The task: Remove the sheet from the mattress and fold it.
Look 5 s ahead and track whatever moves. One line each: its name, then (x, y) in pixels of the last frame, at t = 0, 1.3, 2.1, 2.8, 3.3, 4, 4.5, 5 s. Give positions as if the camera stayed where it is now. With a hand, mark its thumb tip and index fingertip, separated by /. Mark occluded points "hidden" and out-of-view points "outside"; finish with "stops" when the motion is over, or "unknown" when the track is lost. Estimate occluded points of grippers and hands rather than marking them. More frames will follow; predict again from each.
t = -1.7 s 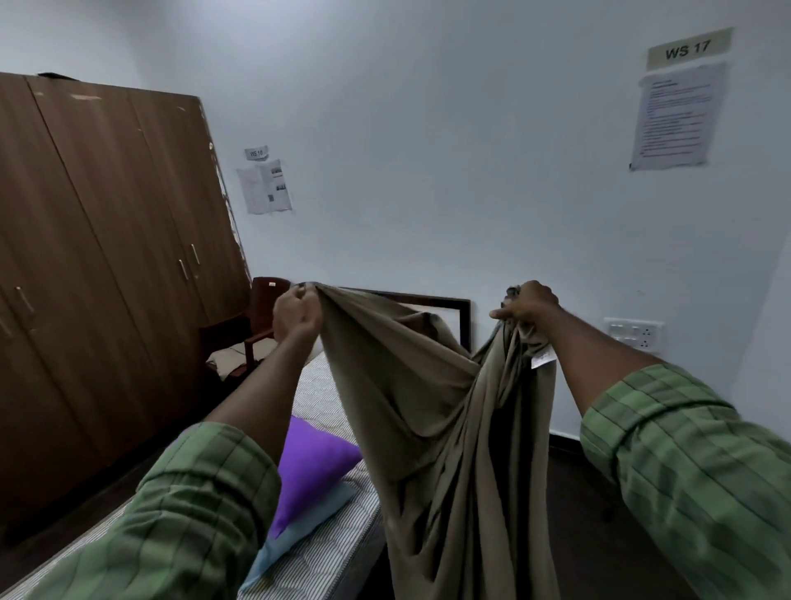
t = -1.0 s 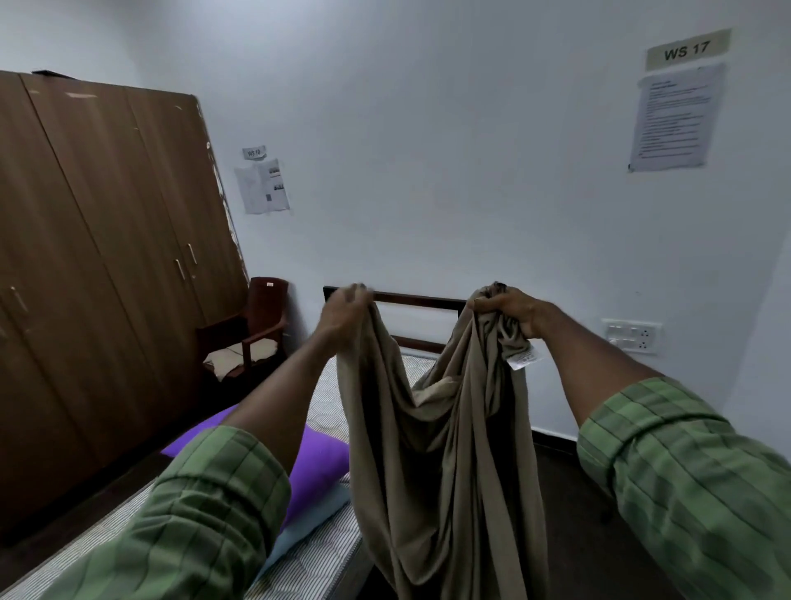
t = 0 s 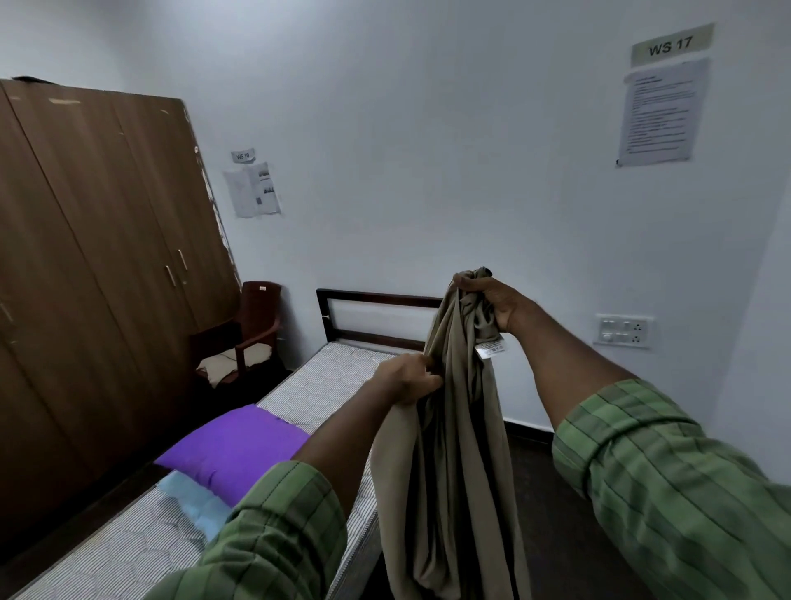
khaki bed sheet: (450, 445) (439, 453) (430, 447) (425, 471) (414, 454) (408, 462) (405, 456) (411, 469)
left hand: (439, 378)/(435, 372) (417, 339)/(404, 346) (394, 327)/(411, 342) (440, 333)/(405, 330) (385, 331)/(394, 327) (381, 340)/(392, 348) (370, 324)/(367, 345) (417, 347)/(390, 335)
right hand: (452, 281)/(455, 292) (446, 295)/(452, 301) (432, 316)/(435, 314) (398, 293)/(408, 312) (408, 280)/(410, 304) (400, 327)/(407, 346) (414, 295)/(418, 313) (420, 291)/(412, 297)

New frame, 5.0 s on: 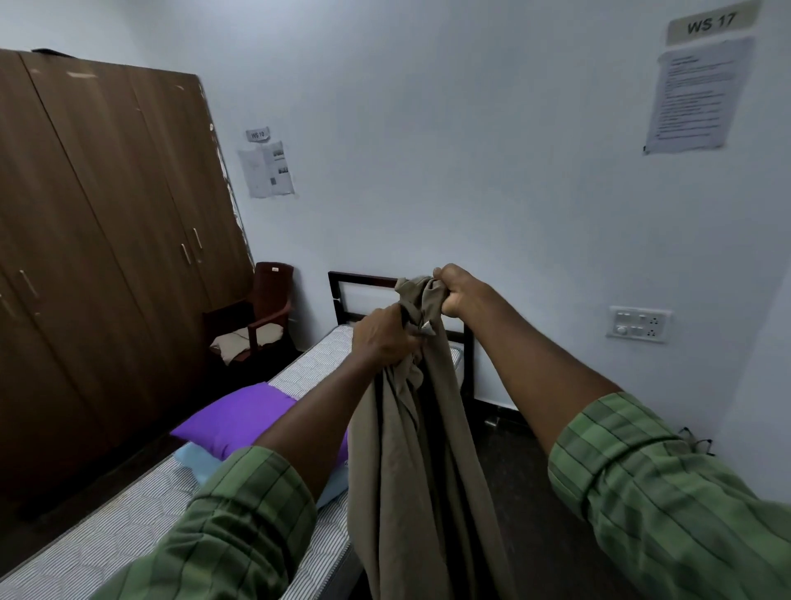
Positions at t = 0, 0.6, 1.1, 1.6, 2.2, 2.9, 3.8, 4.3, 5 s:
khaki bed sheet: (420, 452) (410, 444) (409, 435) (410, 429) (414, 429) (421, 427) (451, 440) (461, 427) (457, 422)
left hand: (430, 333)/(403, 320) (386, 301)/(392, 314) (369, 297)/(393, 306) (376, 288)/(379, 300) (359, 284)/(364, 298) (367, 282)/(371, 294) (326, 338)/(326, 336) (330, 309)/(320, 314) (402, 325)/(411, 320)
right hand: (435, 276)/(427, 282) (406, 313)/(402, 295) (409, 322)/(396, 316) (417, 290)/(404, 293) (450, 283)/(436, 273) (458, 254)/(464, 272) (468, 316)/(468, 296) (536, 291)/(528, 287) (473, 262)/(450, 269)

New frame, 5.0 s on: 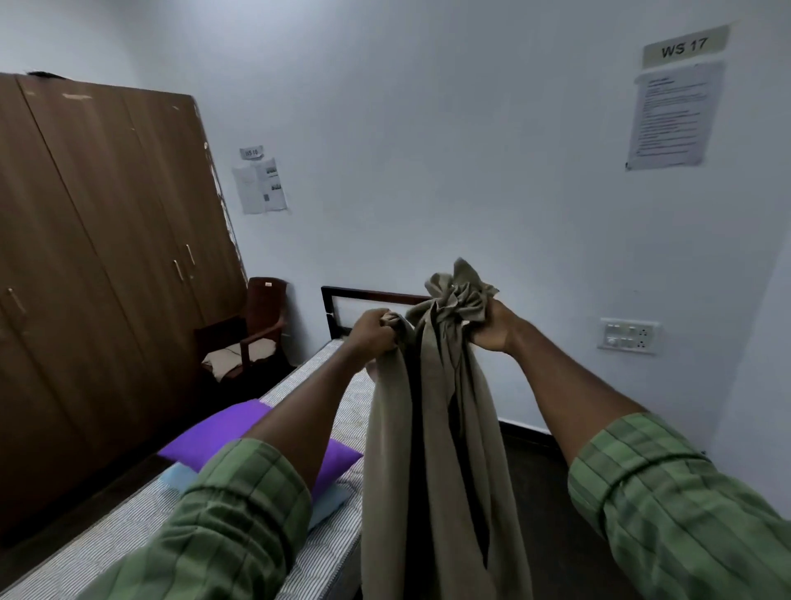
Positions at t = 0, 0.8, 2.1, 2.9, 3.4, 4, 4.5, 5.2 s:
khaki bed sheet: (442, 439) (443, 437) (431, 448) (452, 475) (479, 505) (447, 459) (445, 414) (441, 419)
left hand: (387, 342)/(396, 337) (388, 305)/(383, 329) (329, 305)/(327, 319) (354, 350)/(337, 348) (376, 366)/(377, 368) (429, 296)/(431, 301) (417, 400)/(415, 378) (367, 342)/(364, 319)
right hand: (456, 279)/(434, 286) (486, 287)/(475, 292) (501, 332)/(490, 325) (510, 350)/(488, 341) (486, 364)/(475, 363) (421, 325)/(415, 323) (452, 244)/(440, 249) (517, 286)/(516, 290)

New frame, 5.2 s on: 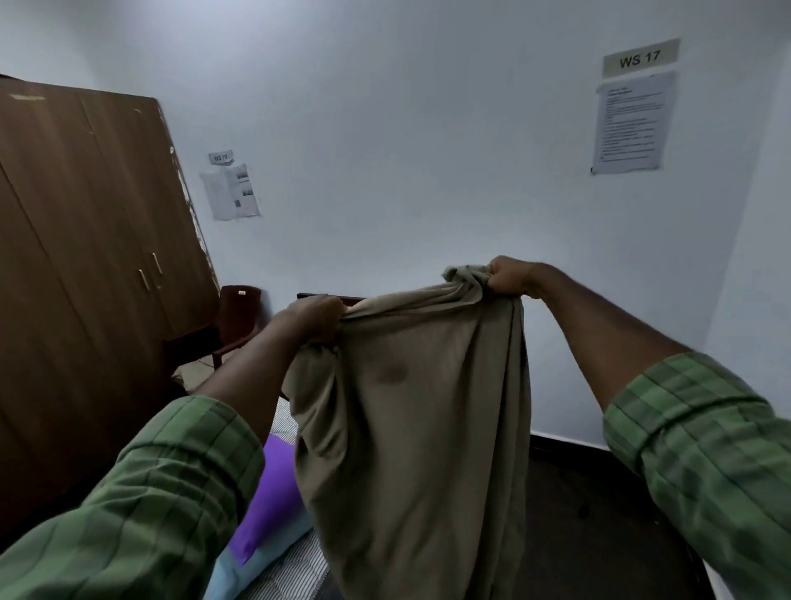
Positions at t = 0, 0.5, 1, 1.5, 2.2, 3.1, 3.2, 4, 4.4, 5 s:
khaki bed sheet: (418, 427) (420, 401) (426, 380) (430, 401) (427, 428) (448, 397) (447, 384) (433, 379) (436, 356) (430, 455)
left hand: (339, 351)/(337, 327) (302, 297)/(315, 278) (369, 261)/(377, 268) (367, 264)/(377, 259) (341, 332)/(329, 343) (413, 235)/(404, 238) (399, 263)/(371, 224) (381, 241)/(382, 251) (390, 333)/(382, 340) (367, 326)/(375, 333)
right hand: (490, 289)/(489, 294) (491, 261)/(481, 261) (510, 225)/(483, 247) (417, 247)/(406, 264) (486, 298)/(477, 305) (425, 250)/(421, 237) (452, 253)/(434, 230) (467, 228)/(458, 233) (467, 269)/(452, 294) (438, 342)/(428, 343)

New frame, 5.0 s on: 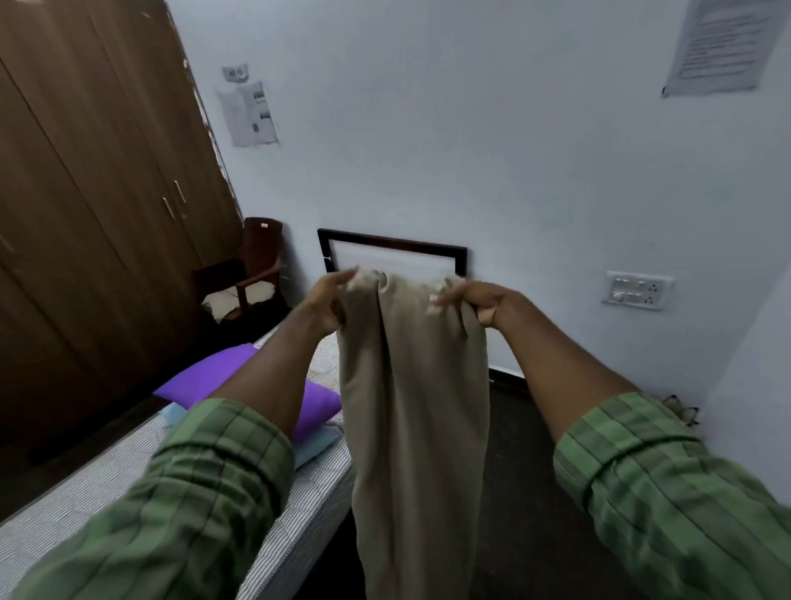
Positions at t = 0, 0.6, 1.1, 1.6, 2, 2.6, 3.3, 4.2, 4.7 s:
khaki bed sheet: (415, 414) (431, 422) (440, 437) (440, 439) (435, 459) (438, 468) (190, 570) (11, 518) (89, 550)
left hand: (359, 275)/(369, 283) (399, 336)/(392, 343) (403, 352)/(385, 359) (388, 359)/(390, 320) (389, 360)/(374, 366) (371, 404)/(353, 399) (35, 501)/(13, 498) outside outside
right hand: (434, 298)/(425, 298) (440, 357)/(440, 358) (463, 372)/(476, 363) (451, 358)/(464, 335) (450, 361)/(460, 338) (436, 377)/(427, 374) (141, 441)/(151, 434) (12, 405)/outside (138, 550)/(142, 546)

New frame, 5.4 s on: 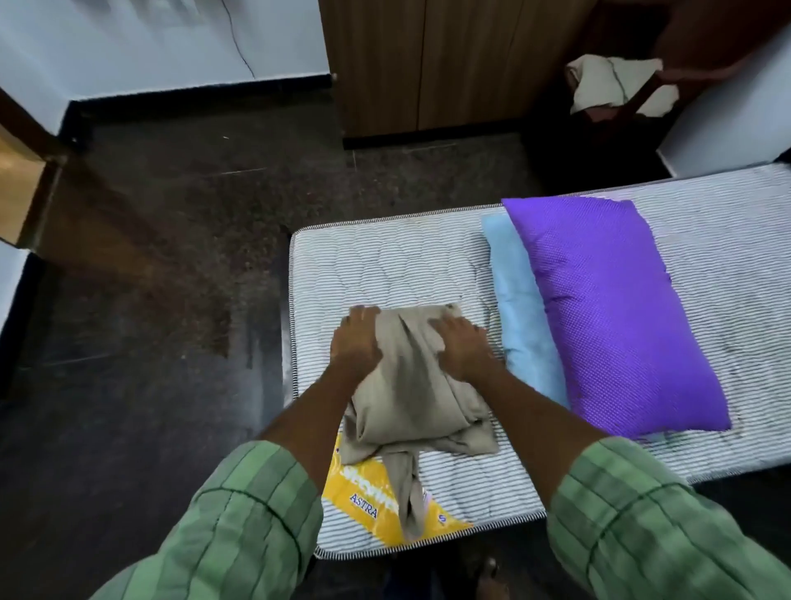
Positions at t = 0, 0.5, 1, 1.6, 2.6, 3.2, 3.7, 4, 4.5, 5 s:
khaki bed sheet: (413, 390) (407, 377) (407, 380) (410, 373) (407, 384) (409, 374) (414, 372) (417, 404) (415, 405) (424, 445)
left hand: (375, 349)/(374, 313) (396, 446)/(393, 455) (401, 421)/(405, 433) (399, 389)/(403, 381) (396, 366)/(361, 343) (387, 371)/(375, 370) (377, 368)/(375, 382) (380, 403)/(362, 424) (392, 393)/(377, 379) (390, 402)/(370, 408)
right hand: (438, 357)/(434, 320) (409, 380)/(414, 361) (396, 398)/(392, 353) (398, 361)/(396, 352) (409, 383)/(438, 355) (429, 366)/(437, 368) (445, 375)/(445, 375) (448, 406)/(474, 382) (405, 400)/(410, 365) (413, 436)/(418, 431)

